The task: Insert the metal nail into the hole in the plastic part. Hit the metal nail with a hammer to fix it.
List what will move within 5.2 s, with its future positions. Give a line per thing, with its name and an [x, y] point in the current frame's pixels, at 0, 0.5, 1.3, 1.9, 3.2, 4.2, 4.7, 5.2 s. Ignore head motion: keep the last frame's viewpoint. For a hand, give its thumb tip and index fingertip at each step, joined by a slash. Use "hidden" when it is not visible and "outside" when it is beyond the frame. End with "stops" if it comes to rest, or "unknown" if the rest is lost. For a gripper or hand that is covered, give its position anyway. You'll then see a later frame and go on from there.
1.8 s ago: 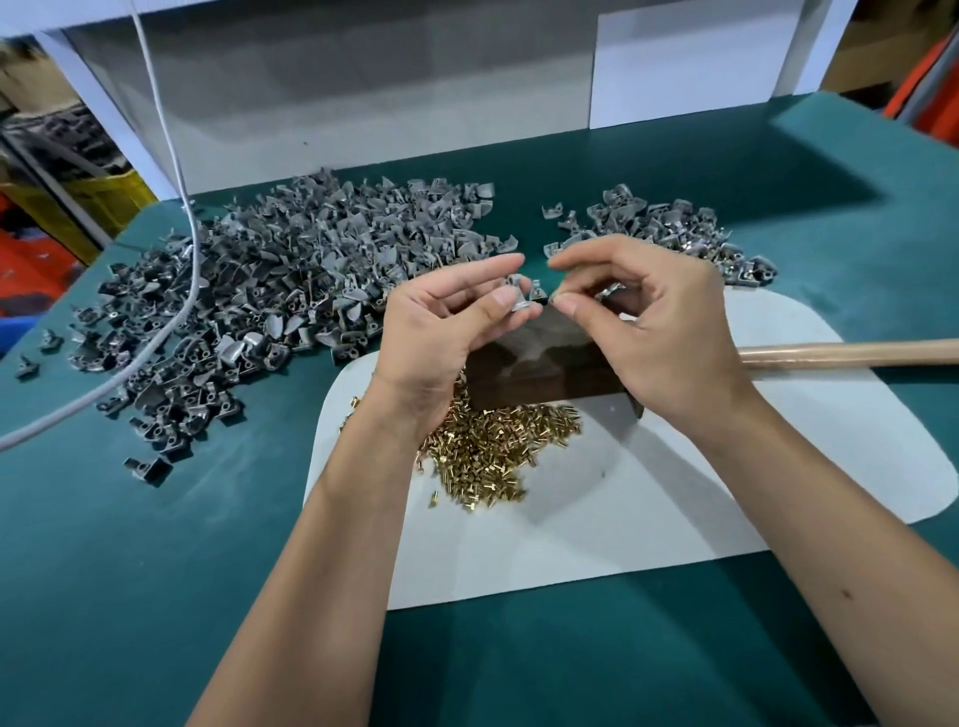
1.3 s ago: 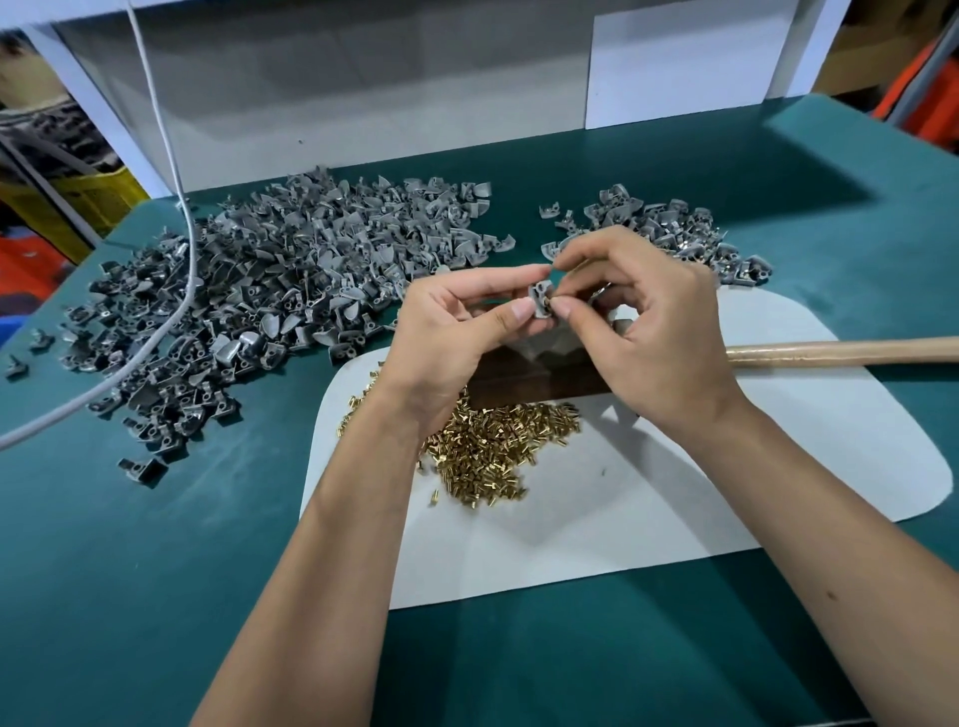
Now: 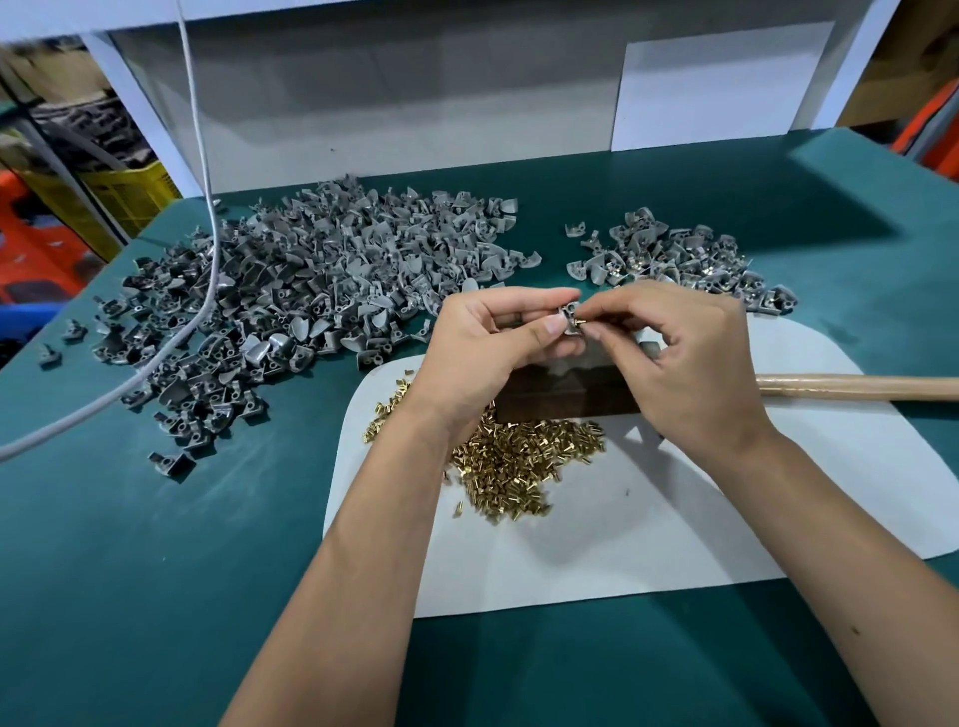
wooden-handled hammer: [787, 385] [787, 385] [787, 385] [787, 385] [804, 363] [811, 385] [873, 375] [800, 408]
small gray plastic part: [571, 318] [587, 308] [594, 314] [584, 316] [576, 347] [577, 345] [576, 342] [572, 351]
left hand: [557, 332]/[567, 301] [585, 334]/[576, 302] [581, 331]/[583, 317] [583, 335]/[579, 307] [561, 356]/[563, 352] stops
right hand: [592, 316]/[585, 306] [604, 301]/[601, 300] [612, 313]/[604, 314] [620, 295]/[617, 331] [623, 279]/[639, 310] [605, 283]/[618, 307] [615, 270]/[640, 300] [599, 300]/[619, 329]

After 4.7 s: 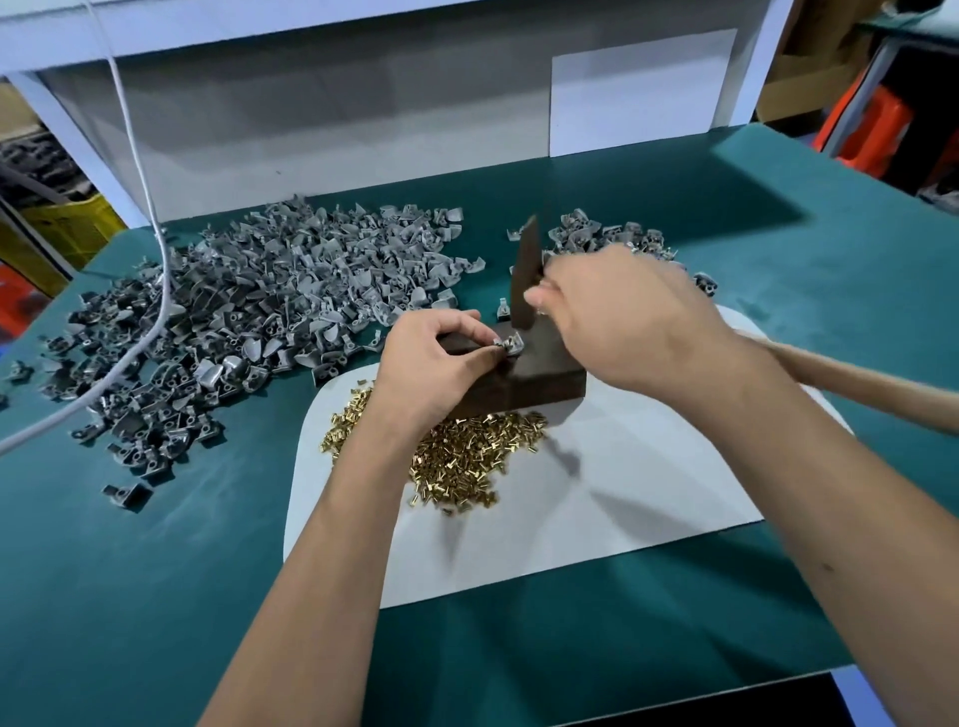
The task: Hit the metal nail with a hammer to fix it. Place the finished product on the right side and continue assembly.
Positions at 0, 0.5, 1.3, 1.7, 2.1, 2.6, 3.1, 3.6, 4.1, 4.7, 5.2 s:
wooden-handled hammer: [742, 349] [693, 384] [778, 364] [704, 380] stops
small gray plastic part: [512, 343] [510, 352] [512, 349] [523, 352] [542, 303] hidden hidden hidden hidden hidden hidden
small gray plastic part: hidden hidden hidden hidden hidden hidden hidden hidden [360, 327] [429, 301] [485, 319]
left hand: [501, 355]/[502, 348] [501, 361]/[502, 352] [500, 352]/[505, 356] [509, 349]/[517, 356] [442, 312]/[444, 323] [349, 382]/[371, 352] [330, 352]/[348, 328] [341, 322]/[345, 322] [358, 320]/[354, 315] [419, 308]/[417, 291] [476, 341]/[479, 308]
right hand: [535, 275]/[560, 300] [525, 303]/[547, 328] [625, 354]/[638, 350] [570, 332]/[578, 326] [539, 303]/[549, 289] [600, 307]/[597, 251] [396, 482]/[390, 462] [405, 478]/[401, 485] [409, 457]/[407, 466] [452, 351]/[460, 345] [504, 321]/[496, 290]

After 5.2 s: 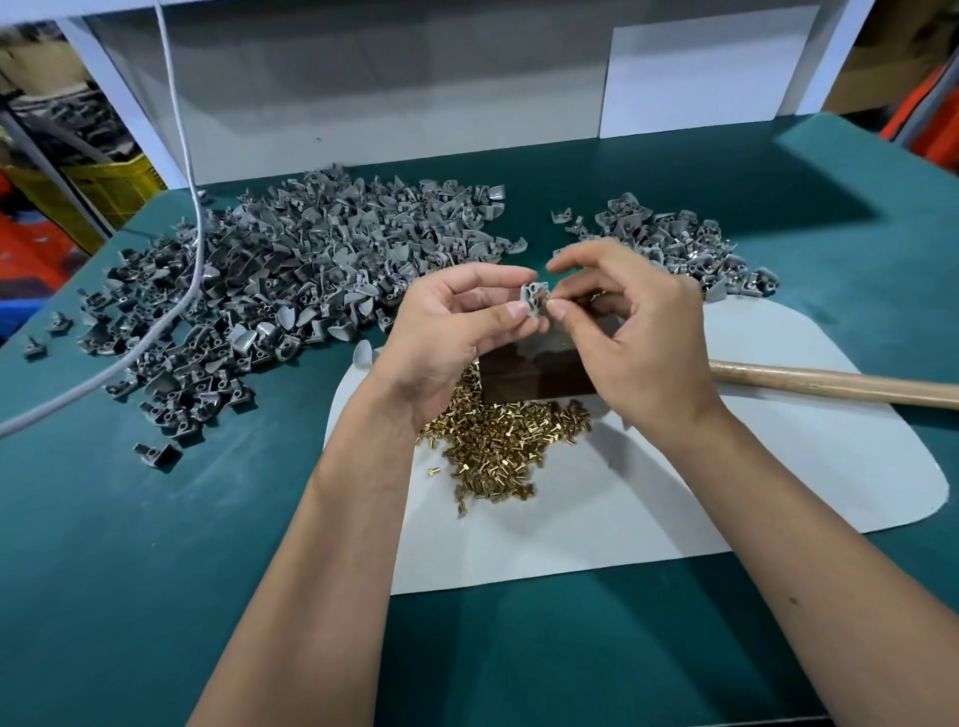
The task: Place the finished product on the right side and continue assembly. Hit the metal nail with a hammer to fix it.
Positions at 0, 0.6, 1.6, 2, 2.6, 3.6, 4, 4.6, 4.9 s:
wooden-handled hammer: [772, 378] [772, 378] [772, 378] [772, 378] [772, 378] [772, 378] [792, 373] [798, 310] [809, 320]
small gray plastic part: [533, 297] [545, 304] [549, 297] [561, 285] [567, 299] [541, 288] [551, 327] stops
left hand: [522, 320]/[527, 285] [546, 333]/[543, 299] [537, 302]/[541, 284] [558, 310]/[554, 280] [560, 318]/[562, 296] [526, 294]/[534, 272] [533, 321]/[541, 312] [539, 330]/[539, 327] [540, 331]/[540, 324]
right hand: [555, 300]/[550, 265] [557, 315]/[557, 285] [570, 291]/[563, 284] [582, 279]/[576, 282] [583, 292]/[572, 291] [643, 289]/[648, 304] [672, 366]/[683, 369] [595, 270]/[610, 288] [592, 279]/[622, 299]

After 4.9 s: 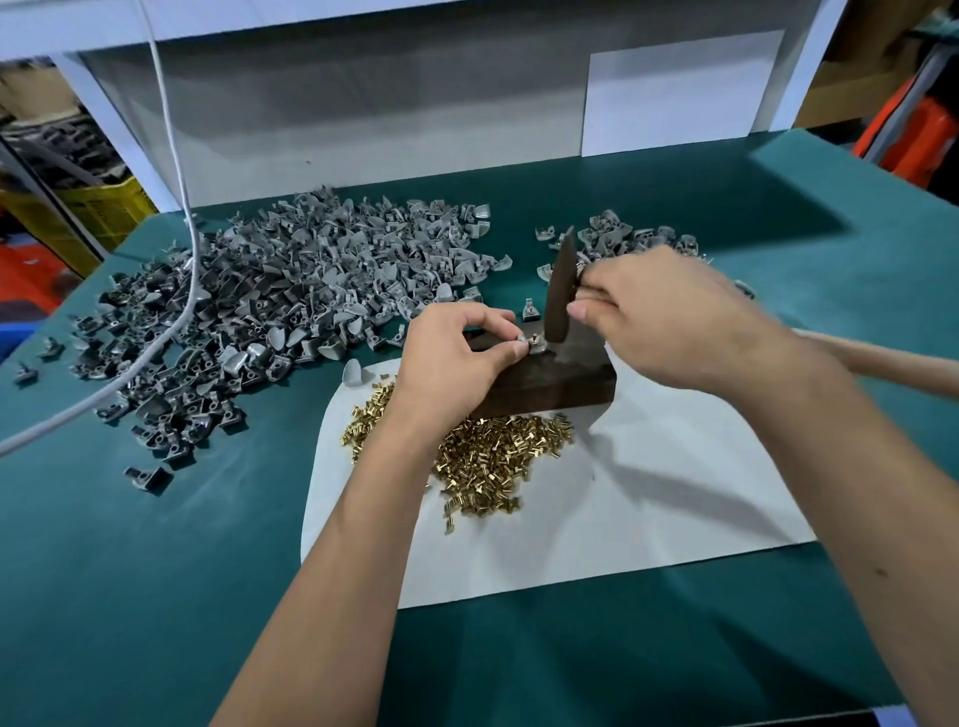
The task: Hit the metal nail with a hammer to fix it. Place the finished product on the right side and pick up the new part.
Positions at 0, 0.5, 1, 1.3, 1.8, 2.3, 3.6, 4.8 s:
wooden-handled hammer: [764, 337] [730, 334] [762, 352] [761, 368] [739, 348] [788, 349] [739, 384] [739, 384]
left hand: [522, 348]/[522, 342] [518, 347]/[518, 344] [516, 351]/[519, 343] [516, 351]/[518, 345] [517, 348]/[519, 340] [514, 340]/[521, 344] [361, 348]/[369, 334] [389, 344]/[388, 342]
right hand: [568, 297]/[597, 317] [566, 259]/[576, 269] [560, 300]/[580, 317] [554, 305]/[571, 322] [562, 265]/[571, 266] [627, 329]/[643, 327] [535, 337]/[523, 299] [422, 457]/[414, 460]

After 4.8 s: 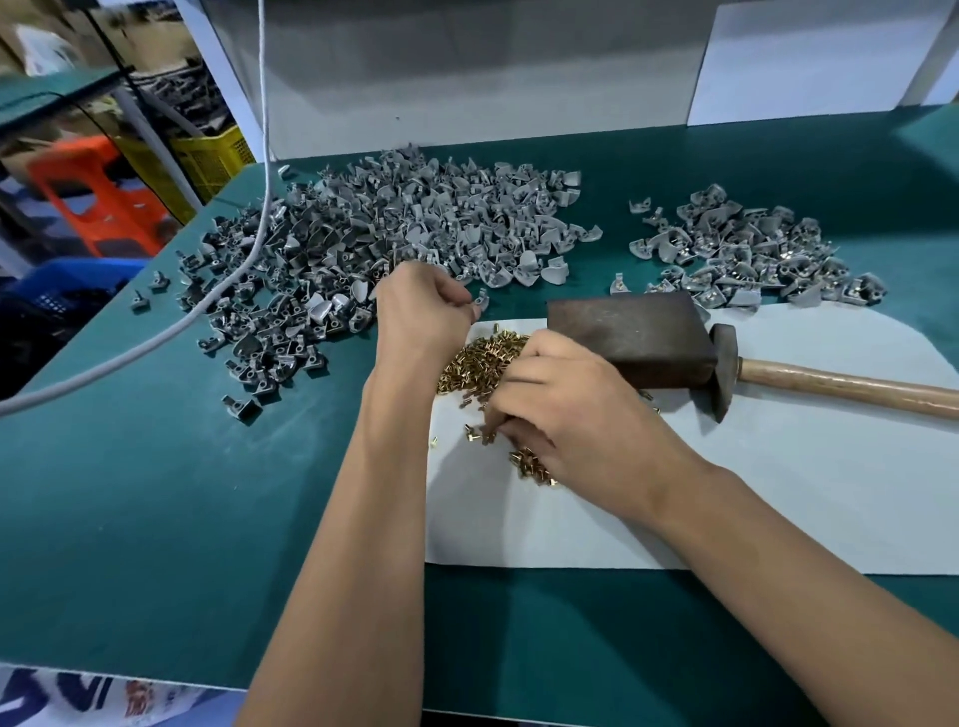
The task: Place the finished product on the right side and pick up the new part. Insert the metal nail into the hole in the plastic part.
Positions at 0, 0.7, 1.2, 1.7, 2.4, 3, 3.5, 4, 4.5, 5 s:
small gray plastic part: [478, 306] [517, 276] [592, 270] [619, 275] [634, 281] [637, 290] [633, 278] [650, 259] [653, 269] [650, 282]
left hand: [472, 306]/[471, 304] [512, 278]/[510, 266] [590, 294]/[593, 259] [616, 298]/[615, 264] [624, 300]/[630, 262] [631, 311]/[631, 276] [622, 294]/[624, 264] [640, 287]/[633, 256] [646, 297]/[642, 267] [639, 306]/[633, 285]
right hand: [501, 421]/[494, 424] [567, 335]/[586, 324] [632, 291]/[629, 276] [653, 269]/[653, 269] [652, 277]/[667, 261] [654, 297]/[670, 280] [651, 280]/[656, 262] [676, 258]/[671, 259] [680, 260]/[672, 261] [673, 271]/[661, 267]

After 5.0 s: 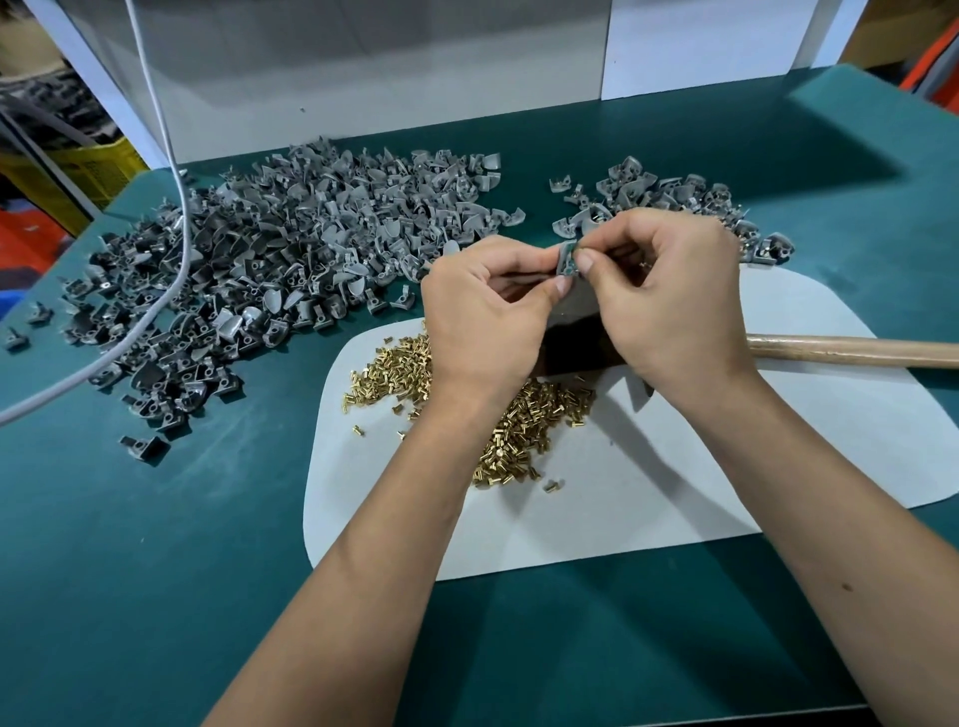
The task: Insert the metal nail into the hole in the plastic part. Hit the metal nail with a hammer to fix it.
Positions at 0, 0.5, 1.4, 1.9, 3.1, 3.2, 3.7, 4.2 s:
wooden-handled hammer: [779, 348] [779, 348] [807, 314] [819, 274] [835, 337] [853, 290] [860, 303] [849, 337]
small gray plastic part: [568, 261] [557, 262] [558, 300] [560, 297] [557, 302] [554, 298] [561, 295] [560, 288]
left hand: [560, 287]/[552, 266] [550, 276]/[551, 243] [541, 305]/[548, 302] [545, 304]/[550, 299] [541, 310]/[544, 301] [541, 307]/[541, 304] [544, 299]/[556, 299] [545, 295]/[553, 303]
right hand: [588, 248]/[576, 245] [617, 243]/[623, 279] [607, 241]/[634, 286] [628, 158]/[637, 205] [589, 249]/[615, 276] [602, 199]/[633, 229] [645, 243]/[689, 273] [666, 351]/[674, 340]

